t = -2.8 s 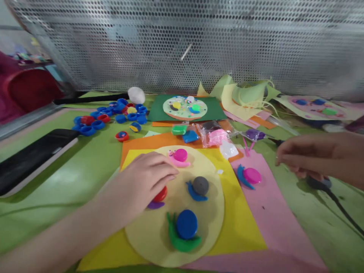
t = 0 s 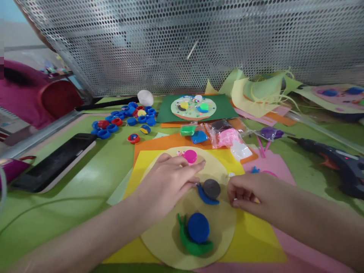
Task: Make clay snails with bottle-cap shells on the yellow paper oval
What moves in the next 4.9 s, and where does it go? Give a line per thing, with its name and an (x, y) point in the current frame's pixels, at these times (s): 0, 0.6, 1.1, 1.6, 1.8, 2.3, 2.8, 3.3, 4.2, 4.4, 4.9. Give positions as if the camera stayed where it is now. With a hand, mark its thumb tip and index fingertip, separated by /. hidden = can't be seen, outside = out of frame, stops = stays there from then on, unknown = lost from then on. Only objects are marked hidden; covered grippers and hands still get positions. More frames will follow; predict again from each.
tiny white clay ball: hidden hidden hidden hidden hidden (233, 190) (204, 192) hidden hidden hidden hidden
left hand: (194, 179)/(203, 165) (189, 188)/(195, 172) (191, 195)/(199, 172) (188, 192)/(201, 170) (185, 193)/(202, 181) (217, 211)/(229, 194) (203, 190)/(211, 168) (196, 178)/(196, 176) (194, 176)/(212, 166) (190, 179)/(212, 170) (184, 187)/(210, 166)
right hand: (240, 201)/(236, 207) (238, 201)/(237, 209) (238, 199)/(239, 208) (237, 199)/(237, 208) (239, 198)/(237, 207) (223, 209)/(203, 158) (222, 193)/(209, 152) (222, 176)/(213, 154) (232, 175)/(219, 154) (232, 178)/(219, 156) (232, 179)/(218, 158)

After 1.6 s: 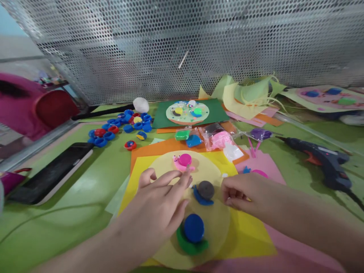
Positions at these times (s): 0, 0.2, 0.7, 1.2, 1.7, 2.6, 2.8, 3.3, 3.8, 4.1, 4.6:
small white clay lump: (225, 175) (225, 175) (225, 175) (225, 175) (225, 175) (225, 175) (225, 175) (225, 175) (225, 175) (225, 175) (218, 179)
tiny white clay ball: hidden hidden (222, 190) (196, 193) hidden hidden hidden hidden hidden hidden hidden
left hand: (184, 195)/(195, 173) (180, 196)/(197, 183) (209, 210)/(218, 194) (195, 191)/(201, 170) (190, 181)/(190, 179) (189, 179)/(206, 168) (186, 182)/(206, 173) (180, 190)/(203, 169) (177, 192)/(201, 160) (176, 190)/(199, 157) (170, 178)/(187, 152)
right hand: (231, 199)/(230, 207) (232, 198)/(231, 206) (216, 208)/(196, 161) (215, 193)/(202, 155) (213, 178)/(206, 156) (223, 176)/(211, 157) (222, 178)/(211, 159) (223, 179)/(210, 160) (225, 177)/(213, 159) (249, 147)/(237, 138) (228, 169)/(232, 178)

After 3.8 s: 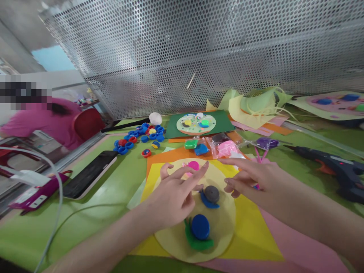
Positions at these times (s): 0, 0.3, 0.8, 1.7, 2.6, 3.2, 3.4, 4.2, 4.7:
small white clay lump: (230, 181) (230, 181) (222, 184) (203, 193) (217, 196) (217, 183) (214, 185) (207, 188) (216, 181)
left hand: (187, 194)/(208, 166) (186, 191)/(205, 163) (181, 180)/(195, 158) (199, 195)/(179, 159) (194, 192)/(195, 169) (190, 191)/(201, 176) (188, 187)/(201, 169) (191, 195)/(198, 172) (185, 205)/(204, 181)
right hand: (228, 180)/(218, 165) (249, 154)/(240, 146) (234, 176)/(239, 184) (206, 193)/(210, 204) (208, 198)/(217, 205) (211, 183)/(227, 208) (211, 186)/(218, 199) (213, 189)/(205, 192) (219, 185)/(207, 181)

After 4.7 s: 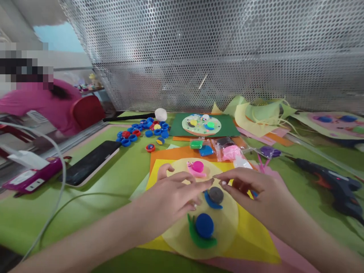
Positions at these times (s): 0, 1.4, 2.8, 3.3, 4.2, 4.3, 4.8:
small white clay lump: (222, 183) hidden (215, 198) (189, 214) hidden hidden hidden
left hand: (191, 203)/(214, 181) (185, 218)/(201, 190) (225, 202)/(231, 165) (191, 205)/(199, 170) (178, 220)/(205, 178) (179, 221)/(205, 178) (178, 226)/(205, 180)
right hand: (226, 187)/(215, 182) (229, 182)/(221, 181) (217, 198)/(220, 213) (232, 180)/(231, 199) (232, 181)/(224, 193) stops

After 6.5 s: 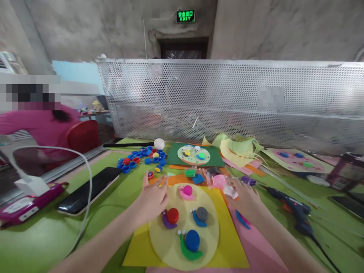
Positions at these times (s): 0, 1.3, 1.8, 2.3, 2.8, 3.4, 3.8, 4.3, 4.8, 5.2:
plastic bag of black clay: (213, 172) (213, 172) (207, 172) (179, 182) (184, 192) (184, 192) (196, 193) (198, 195) (197, 197) (201, 189)
left hand: (165, 190)/(171, 179) (165, 175)/(170, 176) (168, 177)/(170, 183) (186, 186)/(186, 194) (192, 209)/(180, 217) (187, 187)/(176, 204) (187, 186)/(181, 192) (189, 190)/(179, 155) (191, 192)/(169, 156) (183, 177)/(164, 157)
right hand: (230, 193)/(226, 182) (235, 185)/(230, 180) (208, 171)/(209, 166) (197, 186)/(187, 175) (189, 203)/(198, 214) (202, 191)/(211, 207) (198, 200)/(194, 184) (198, 203)/(194, 185) (199, 206)/(191, 193) (200, 195)/(197, 185)

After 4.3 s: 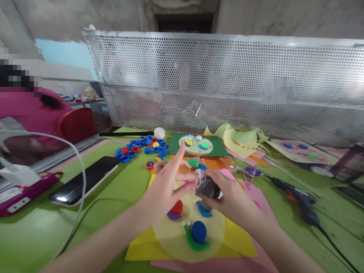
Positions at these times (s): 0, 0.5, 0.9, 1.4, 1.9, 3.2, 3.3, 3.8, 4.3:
plastic bag of black clay: (208, 187) (206, 190) (210, 180) (206, 183) (207, 184) (206, 190) (206, 191) (205, 186) (208, 183)
left hand: (195, 181)/(185, 142) (197, 183)/(171, 145) (188, 167)/(166, 146) (191, 176)/(176, 142) (192, 177)/(181, 145) (196, 183)/(177, 143) (195, 184)/(175, 144) (192, 173)/(174, 149) (188, 167)/(176, 144)
right hand: (203, 194)/(200, 176) (204, 197)/(196, 184) (205, 186)/(202, 175) (205, 190)/(200, 177) (205, 192)/(200, 180) (202, 196)/(195, 184) (203, 197)/(195, 184) (204, 194)/(198, 182) (207, 188)/(202, 180)

